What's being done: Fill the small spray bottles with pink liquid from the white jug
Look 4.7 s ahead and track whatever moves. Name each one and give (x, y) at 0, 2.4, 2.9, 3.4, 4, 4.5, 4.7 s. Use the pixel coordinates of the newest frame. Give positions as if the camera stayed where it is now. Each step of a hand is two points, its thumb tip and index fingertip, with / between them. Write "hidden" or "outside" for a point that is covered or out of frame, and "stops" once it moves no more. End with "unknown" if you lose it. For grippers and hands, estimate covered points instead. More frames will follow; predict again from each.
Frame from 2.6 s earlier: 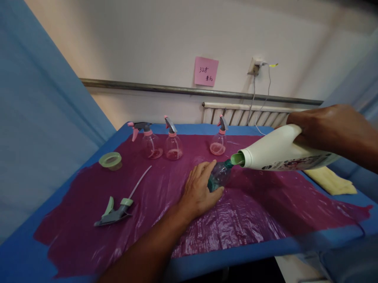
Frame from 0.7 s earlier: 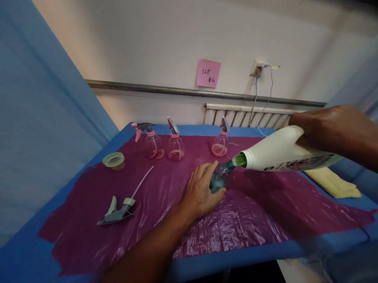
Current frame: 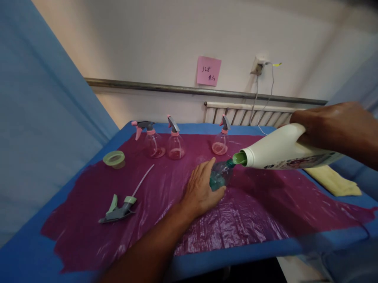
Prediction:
grey and green spray head with tube: (118, 213) (118, 213) (108, 216) (208, 111) (225, 138) (223, 148) (223, 151)

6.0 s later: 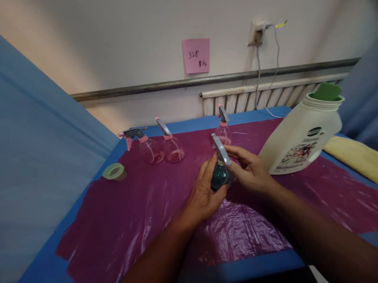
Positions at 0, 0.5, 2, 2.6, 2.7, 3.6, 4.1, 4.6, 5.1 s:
teal spray bottle body: (221, 175) (220, 177) (222, 178) (221, 175) (218, 171) (200, 147) stops
grey and green spray head with tube: (221, 150) (221, 150) (223, 150) (219, 149) (215, 142) (198, 121) stops
pink spray bottle: (172, 148) (172, 148) (172, 148) (172, 148) (172, 148) (172, 148) (174, 152) (186, 157) (217, 178)
left hand: (226, 187)/(217, 155) (226, 185)/(217, 156) (226, 187)/(217, 155) (222, 187)/(209, 158) (216, 183)/(203, 158) (220, 186)/(225, 182) (222, 189)/(227, 186) (224, 193)/(229, 192) (219, 189)/(206, 163)
right hand: (224, 163)/(220, 147) (218, 167)/(221, 145) (222, 167)/(225, 151) (216, 166)/(216, 155) (212, 159)/(213, 148) (204, 131)/(205, 119) (169, 144)/(168, 131) (179, 150)/(180, 139) (217, 169)/(220, 160)

